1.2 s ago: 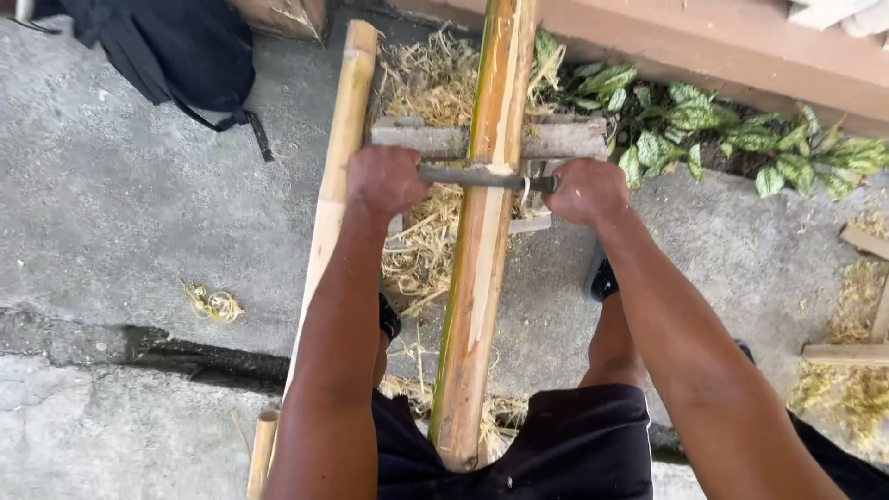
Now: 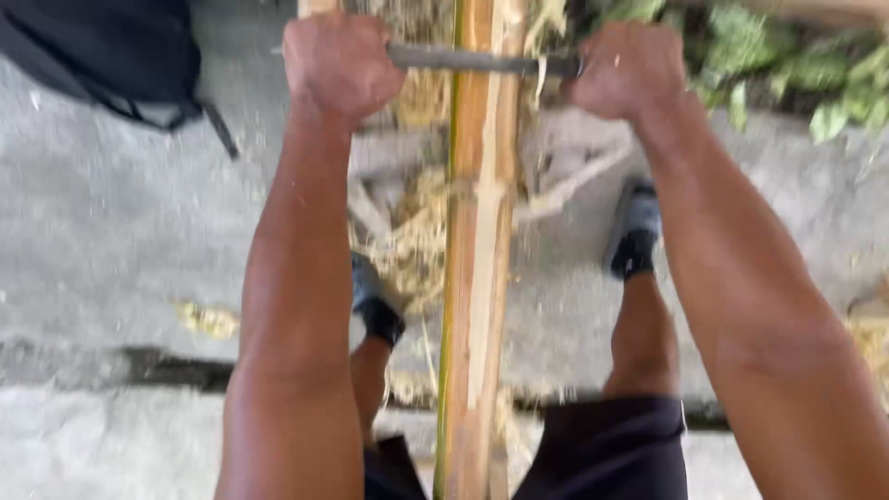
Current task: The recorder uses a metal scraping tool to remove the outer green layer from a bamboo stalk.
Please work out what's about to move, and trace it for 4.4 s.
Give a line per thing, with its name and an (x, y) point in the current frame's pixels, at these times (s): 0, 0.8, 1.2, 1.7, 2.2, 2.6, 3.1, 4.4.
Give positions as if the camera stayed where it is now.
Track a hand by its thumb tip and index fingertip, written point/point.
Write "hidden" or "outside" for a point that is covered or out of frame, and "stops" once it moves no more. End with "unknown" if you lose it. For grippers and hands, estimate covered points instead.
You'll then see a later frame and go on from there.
metal scraping blade with dark handle: (481, 61) (473, 61) (468, 261) (474, 57) (467, 58) (472, 295) (469, 187) hidden
left hand: (382, 63)/(376, 61) (382, 66)/(369, 69) (390, 255)/(375, 261) (377, 36)/(359, 51) (374, 46)/(361, 59) (386, 294)/(380, 295) (373, 189)/(366, 185) (373, 19)/(361, 42)
right hand: (570, 85)/(589, 78) (561, 91)/(594, 97) (536, 269)/(557, 267) (558, 90)/(582, 85) (571, 82)/(589, 87) (547, 299)/(571, 306) (551, 200)/(574, 197) (579, 15)/(591, 12)

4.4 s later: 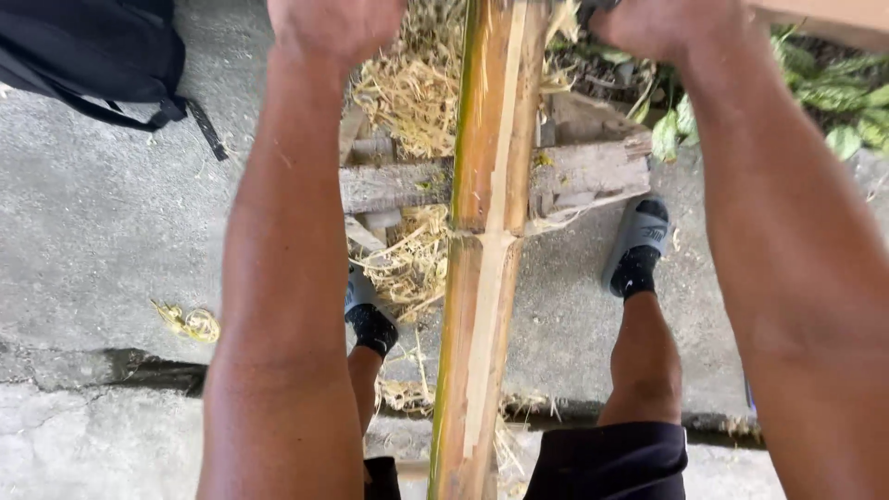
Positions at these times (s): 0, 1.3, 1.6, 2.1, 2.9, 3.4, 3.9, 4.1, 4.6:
metal scraping blade with dark handle: hidden (459, 321) (476, 356) (474, 358) (480, 325) (491, 242) (492, 391) (487, 321) (486, 334)
left hand: (378, 22)/(365, 45) (377, 320)/(362, 327) (383, 346)/(379, 356) (400, 354)/(380, 365) (389, 310)/(381, 318) (423, 242)/(384, 235) (407, 385)/(400, 396) (394, 324)/(389, 332) (393, 344)/(392, 342)
right hand: (596, 22)/(609, 18) (538, 326)/(559, 333) (540, 359)/(562, 363) (545, 354)/(560, 356) (563, 327)/(577, 337) (575, 255)/(589, 263) (571, 381)/(582, 378) (559, 335)/(585, 330) (568, 340)/(580, 325)

